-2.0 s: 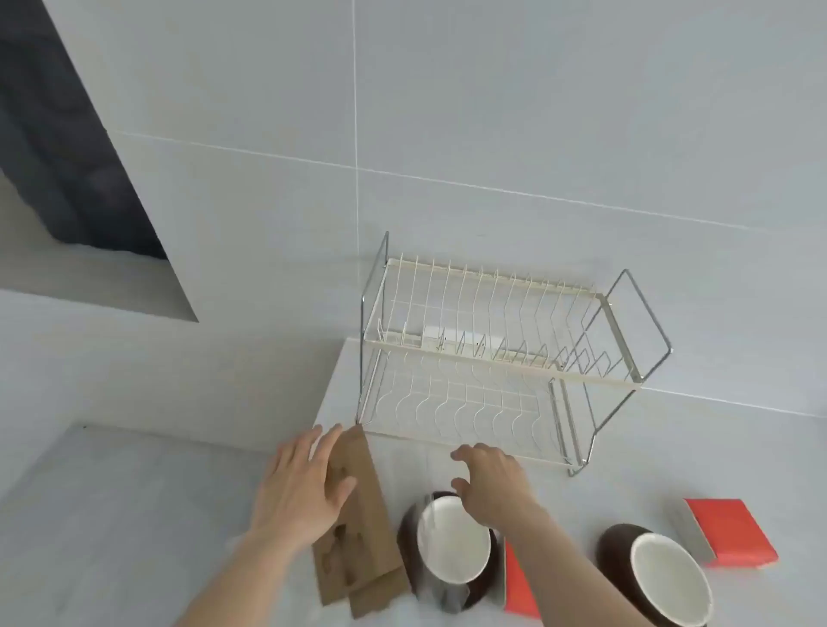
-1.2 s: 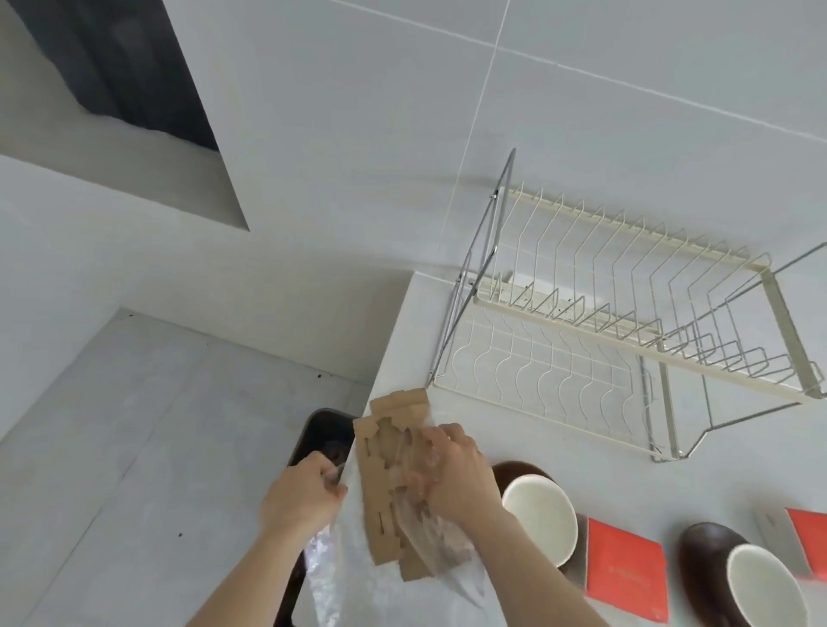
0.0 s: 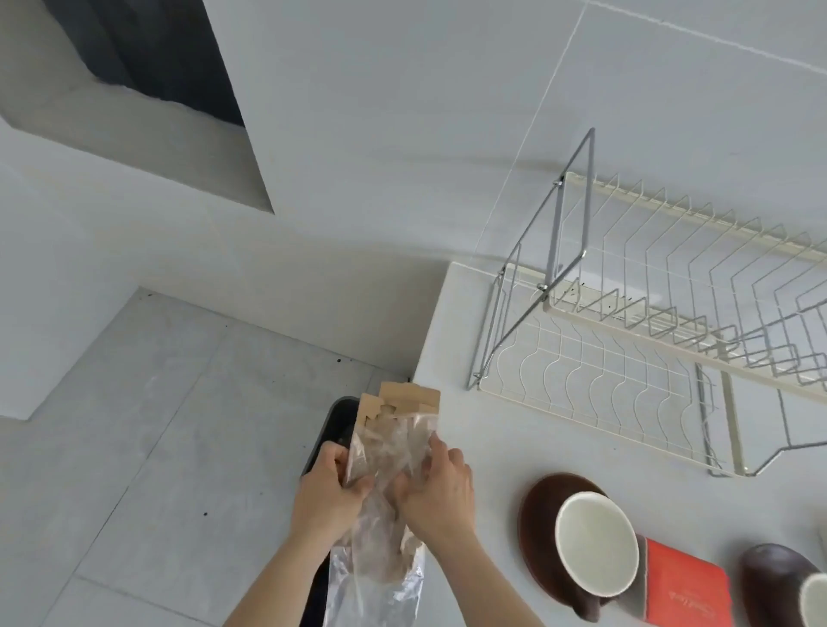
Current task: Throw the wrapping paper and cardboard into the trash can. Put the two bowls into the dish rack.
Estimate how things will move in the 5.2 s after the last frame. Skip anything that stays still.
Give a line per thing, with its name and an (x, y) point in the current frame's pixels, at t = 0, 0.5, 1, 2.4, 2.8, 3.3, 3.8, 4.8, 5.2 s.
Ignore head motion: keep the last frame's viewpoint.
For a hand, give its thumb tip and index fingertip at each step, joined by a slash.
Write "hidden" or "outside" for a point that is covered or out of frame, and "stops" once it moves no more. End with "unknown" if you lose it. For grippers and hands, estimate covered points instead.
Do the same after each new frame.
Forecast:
brown cardboard with clear plastic wrapping: (388, 485) (307, 454) (329, 483) (347, 457) (347, 457) hidden hidden hidden hidden
brown and white cup with saucer: (584, 543) (584, 543) (584, 543) (584, 543) (584, 543) (584, 543) (584, 543) (581, 508) (619, 426)
left hand: (370, 479)/(353, 466) (278, 424)/(249, 418) (293, 451)/(290, 442) (309, 439)/(311, 420) (303, 406)/(305, 375) (452, 430)/(439, 379) (589, 524)/(542, 459) (594, 516)/(574, 504) (634, 411)/(605, 413)
right hand: (401, 475)/(425, 441) (321, 434)/(329, 403) (334, 458)/(335, 444) (331, 443)/(350, 416) (333, 411)/(353, 376) (496, 454)/(519, 409) (618, 541)/(650, 499) (621, 512)/(627, 503) (661, 421)/(668, 439)

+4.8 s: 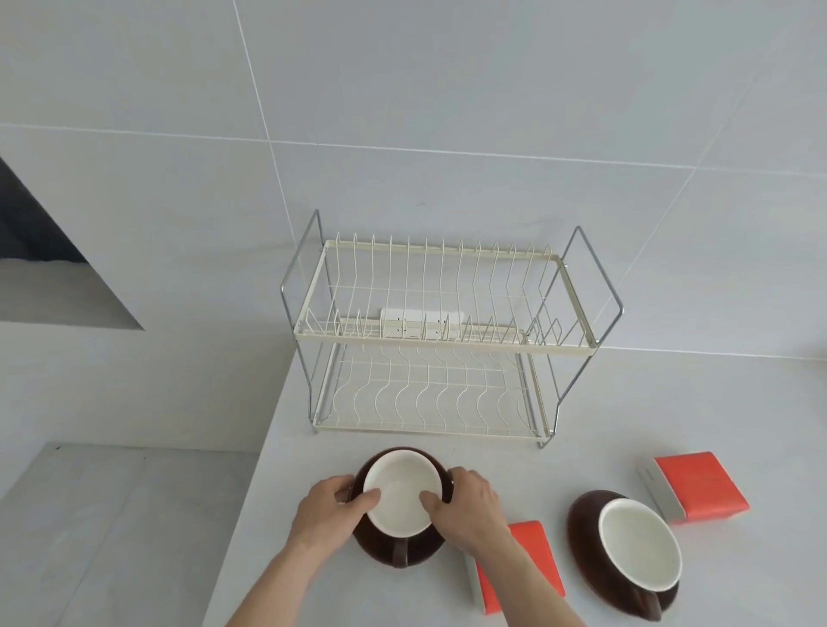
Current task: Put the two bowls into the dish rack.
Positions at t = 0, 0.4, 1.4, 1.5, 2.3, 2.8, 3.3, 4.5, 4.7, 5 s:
brown and white cup with saucer: (402, 503) (404, 418) (387, 349) (385, 345) stops
left hand: (379, 497)/(375, 495) (383, 397)/(378, 408) unknown
right hand: (424, 492)/(444, 487) (427, 402)/(442, 416) (408, 340)/(409, 341) (406, 336)/(412, 346) (402, 333)/(431, 319) (399, 325)/(429, 300) (430, 360)/(456, 321) (669, 540)/(697, 560) (670, 555)/(675, 585) (666, 558)/(663, 572)

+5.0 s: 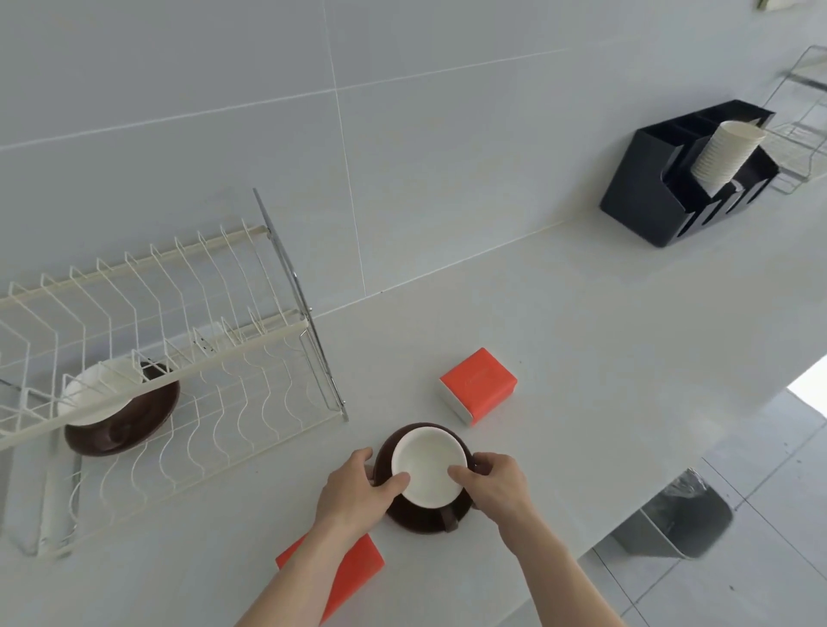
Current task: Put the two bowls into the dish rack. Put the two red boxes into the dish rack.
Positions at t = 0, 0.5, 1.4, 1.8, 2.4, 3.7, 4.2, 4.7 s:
brown and white cup with saucer: (428, 474) (341, 457) (234, 394) (238, 366) (234, 355) stops
left hand: (408, 474)/(371, 448) (315, 461)/(299, 448) (202, 393)/(179, 393) (213, 373)/(188, 370) (209, 363)/(187, 356) unknown
right hand: (452, 473)/(460, 481) (363, 448)/(376, 457) (250, 378)/(264, 386) (254, 353)/(275, 368) (239, 341)/(266, 358) unknown

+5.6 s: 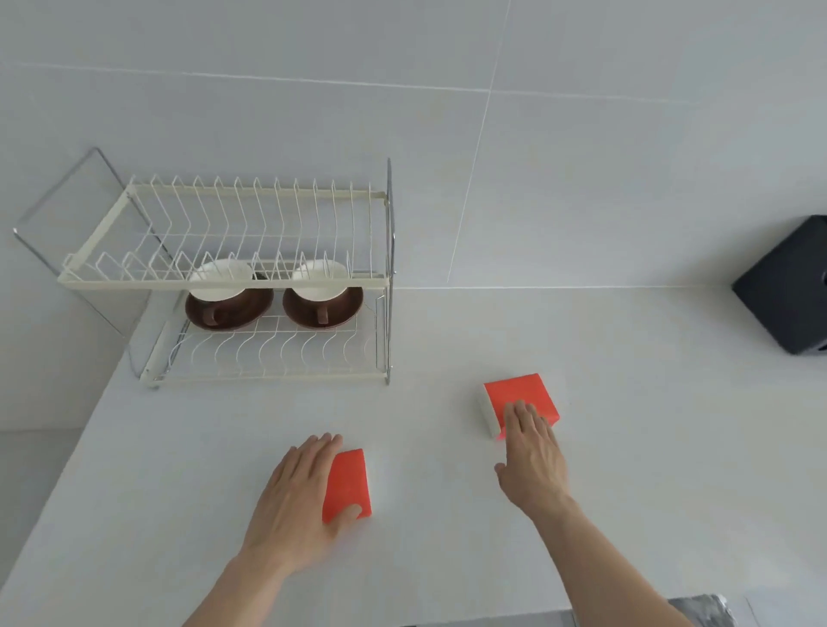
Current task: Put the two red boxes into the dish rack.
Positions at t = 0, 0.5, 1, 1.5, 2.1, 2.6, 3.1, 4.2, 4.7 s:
red and white box: (340, 486) (335, 491) (342, 478) (327, 314) (161, 69) (194, 193) (229, 246) stops
red and white box: (518, 403) (512, 406) (510, 400) (499, 284) (367, 54) (302, 180) (301, 236) (297, 229) (298, 230)
left hand: (358, 503)/(337, 432) (363, 528)/(345, 435) (360, 506)/(350, 432) (348, 359)/(340, 263) (154, 103)/outside (177, 208)/(179, 131) (212, 256)/(218, 190) (206, 245)/(211, 194) (206, 245)/(210, 194)
right hand: (498, 461)/(513, 400) (516, 427)/(501, 368) (503, 426)/(502, 364) (497, 317)/(505, 240) (358, 104)/outside (291, 207)/(292, 141) (292, 258)/(287, 197) (278, 248)/(288, 204) (280, 250)/(289, 205)

